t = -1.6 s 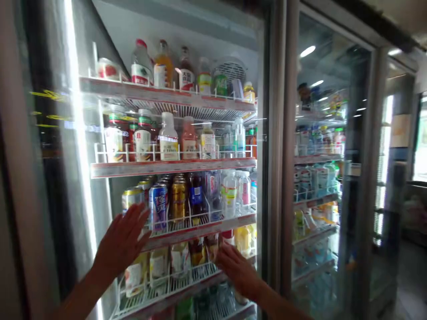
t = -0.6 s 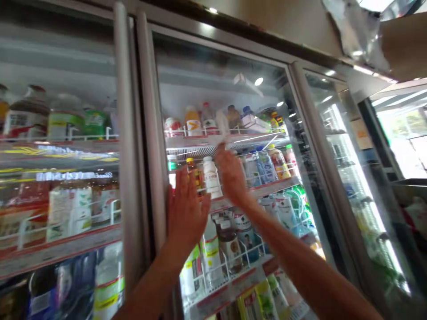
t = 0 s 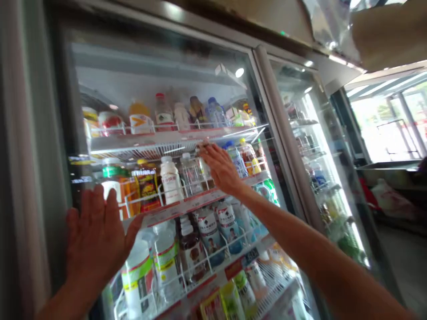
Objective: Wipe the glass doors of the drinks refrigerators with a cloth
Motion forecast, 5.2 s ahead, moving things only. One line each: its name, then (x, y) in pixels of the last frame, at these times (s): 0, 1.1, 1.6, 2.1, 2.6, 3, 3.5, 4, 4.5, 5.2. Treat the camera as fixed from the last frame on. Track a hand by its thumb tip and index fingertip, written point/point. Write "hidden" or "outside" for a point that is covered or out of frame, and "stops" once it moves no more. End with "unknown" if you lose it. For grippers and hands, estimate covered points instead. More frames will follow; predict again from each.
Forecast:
small brownish wiping cloth: (203, 147) (192, 140) (212, 158) (228, 132) (230, 128) (248, 140) (255, 152) (205, 167) (180, 205) (260, 169)
left hand: (141, 213)/(110, 182) (149, 210)/(107, 185) (144, 210)/(108, 187) (146, 211)/(110, 187) (143, 211)/(114, 188) (135, 211)/(114, 188) (150, 230)/(124, 210) (147, 231)/(125, 209) (149, 233)/(127, 211) unknown
right hand: (221, 160)/(209, 148) (200, 164)/(190, 148) (228, 173)/(217, 159) (222, 154)/(215, 139) (217, 148)/(214, 134) (241, 158)/(237, 147) (241, 173)/(242, 155) (211, 192)/(204, 173) (205, 215)/(189, 203) (250, 189)/(252, 171)

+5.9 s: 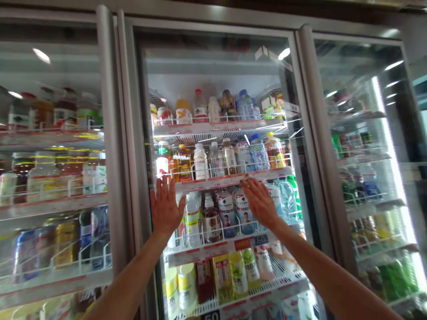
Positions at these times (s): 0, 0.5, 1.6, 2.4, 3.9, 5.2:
small brownish wiping cloth: (246, 180) (231, 179) (231, 177) (231, 174) (208, 184) (202, 207)
left hand: (185, 195)/(174, 177) (230, 203)/(233, 186) (227, 194)/(234, 183) (235, 193)/(239, 179) (225, 198)/(223, 185) (213, 222)/(213, 208)
right hand: (252, 198)/(245, 185) (233, 201)/(234, 181) (262, 186)/(266, 170) (263, 188)/(267, 172) (274, 193)/(277, 177) (262, 214)/(262, 198)

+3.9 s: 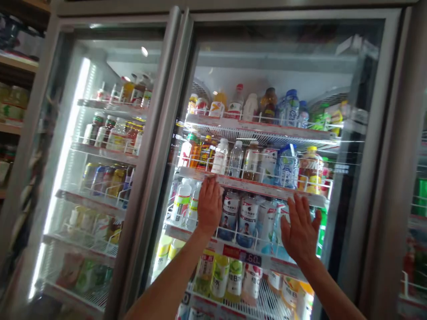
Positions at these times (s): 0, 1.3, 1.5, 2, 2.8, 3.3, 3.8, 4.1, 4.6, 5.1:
small brownish wiping cloth: (212, 179) (200, 196) (215, 192) (242, 203) (258, 174) (282, 167) (256, 146) (218, 116) (215, 108) (288, 123)
left hand: (224, 198)/(225, 185) (206, 215)/(209, 203) (216, 212)/(220, 198) (233, 220)/(241, 209) (264, 199)/(271, 185) (270, 182)/(282, 171) (247, 162)/(256, 153) (225, 135)/(228, 123) (224, 125)/(227, 113) (282, 140)/(288, 133)
right hand: (282, 217)/(290, 200) (258, 233)/(262, 215) (254, 232)/(258, 215) (267, 227)/(274, 209) (316, 230)/(329, 212) (305, 198)/(317, 179) (282, 170)/(291, 150) (291, 160)/(300, 141) (292, 152)/(300, 134) (320, 155)/(329, 137)

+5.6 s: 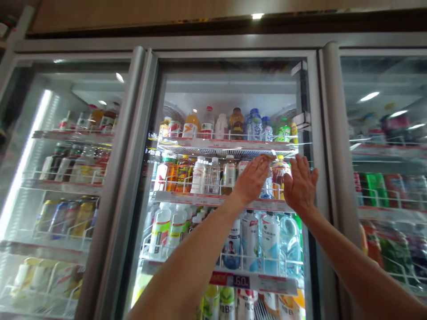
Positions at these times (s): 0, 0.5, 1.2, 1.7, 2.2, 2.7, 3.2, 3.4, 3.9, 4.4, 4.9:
small brownish wiping cloth: (268, 158) (233, 168) (174, 172) (182, 195) (224, 230) (207, 256) (189, 239) (161, 228) (234, 245) (273, 268) (283, 233)
left hand: (258, 172)/(264, 163) (228, 186)/(234, 176) (185, 191)/(185, 177) (190, 215)/(190, 200) (218, 253)/(226, 240) (197, 277)/(210, 264) (185, 263)/(191, 250) (175, 251)/(173, 237) (224, 269)/(236, 258) (263, 287)/(273, 277) (270, 247)/(283, 243)
right hand: (286, 174)/(290, 158) (261, 184)/(264, 167) (243, 196)/(246, 178) (237, 217)/(238, 197) (241, 241)/(239, 222) (229, 263)/(225, 242) (232, 267)/(230, 247) (244, 269)/(242, 248) (269, 271)/(272, 251) (290, 269)/(293, 248) (303, 257)/(306, 236)

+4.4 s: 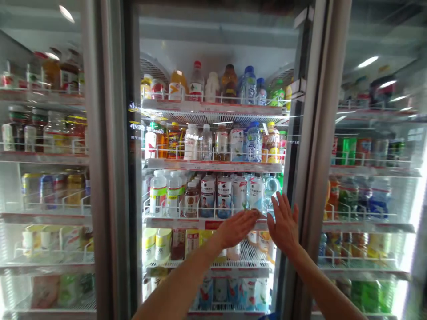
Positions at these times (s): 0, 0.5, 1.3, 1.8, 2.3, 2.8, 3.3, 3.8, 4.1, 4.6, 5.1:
small brownish wiping cloth: (256, 213) (267, 187) (274, 132) (231, 97) (243, 116) (228, 129) (177, 123) (126, 132) (180, 145) (146, 148) (162, 157)
left hand: (247, 226)/(256, 219) (255, 198)/(266, 194) (264, 146)/(274, 141) (239, 120)/(243, 107) (240, 135)/(246, 123) (223, 146)/(229, 134) (185, 144)/(186, 130) (154, 148)/(148, 133) (182, 164)/(185, 151) (168, 168)/(164, 152) (178, 178)/(176, 164)
right hand: (269, 212)/(273, 196) (280, 203)/(285, 187) (284, 177)/(291, 160) (276, 158)/(287, 140) (265, 148)/(273, 130) (257, 150)/(260, 134) (241, 153)/(245, 135) (237, 158)/(241, 141) (232, 162)/(235, 145) (239, 168)/(243, 150) (232, 178)/(233, 162)

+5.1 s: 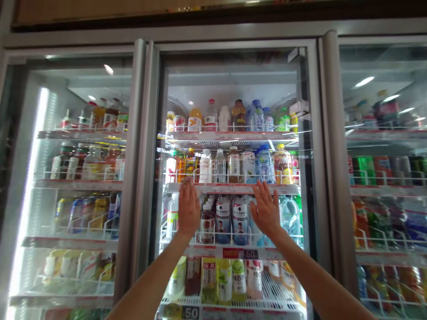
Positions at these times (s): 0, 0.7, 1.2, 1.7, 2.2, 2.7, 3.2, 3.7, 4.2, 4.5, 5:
small brownish wiping cloth: (187, 182) (183, 181) (236, 201) (199, 201) (189, 178) (215, 202) (214, 164) (221, 163) (191, 144) (208, 133) (264, 140)
left hand: (200, 201)/(200, 189) (202, 199)/(200, 185) (221, 212)/(232, 202) (204, 217)/(208, 206) (201, 211)/(212, 201) (207, 212)/(220, 206) (218, 188)/(225, 176) (219, 180)/(228, 169) (204, 161)/(204, 147) (220, 154)/(223, 144) (254, 149)/(260, 142)
right hand: (251, 201)/(252, 185) (260, 204)/(261, 187) (256, 207)/(255, 190) (253, 206)/(251, 190) (250, 203)/(251, 186) (247, 202)/(245, 186) (254, 201)/(252, 184) (250, 194)/(248, 180) (254, 182)/(254, 166) (257, 180)/(258, 163) (279, 177)/(284, 160)

